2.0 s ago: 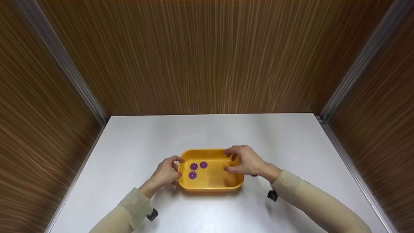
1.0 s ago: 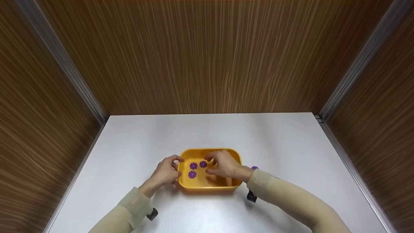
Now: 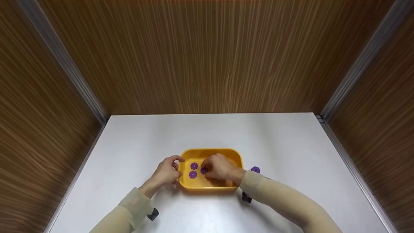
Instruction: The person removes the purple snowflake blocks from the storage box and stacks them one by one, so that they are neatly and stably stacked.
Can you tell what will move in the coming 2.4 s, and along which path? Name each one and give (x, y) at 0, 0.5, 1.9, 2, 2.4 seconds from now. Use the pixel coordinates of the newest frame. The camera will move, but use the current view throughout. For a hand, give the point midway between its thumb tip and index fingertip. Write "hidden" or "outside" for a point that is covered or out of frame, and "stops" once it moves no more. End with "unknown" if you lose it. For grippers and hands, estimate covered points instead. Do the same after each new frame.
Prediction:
right hand: (206, 170) (206, 172) (205, 174) (205, 176) (207, 178)

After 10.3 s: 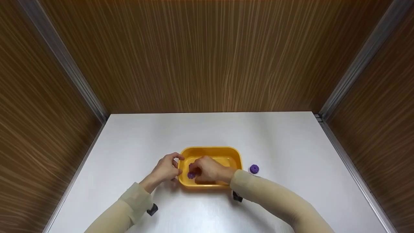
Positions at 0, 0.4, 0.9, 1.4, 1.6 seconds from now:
purple snowflake block: (191, 175) (192, 177) (192, 179) (194, 174) (197, 169)

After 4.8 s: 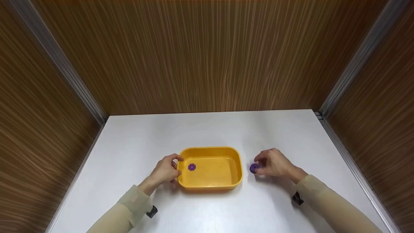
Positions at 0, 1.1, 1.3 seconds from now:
right hand: (258, 164) (213, 161) (206, 163)

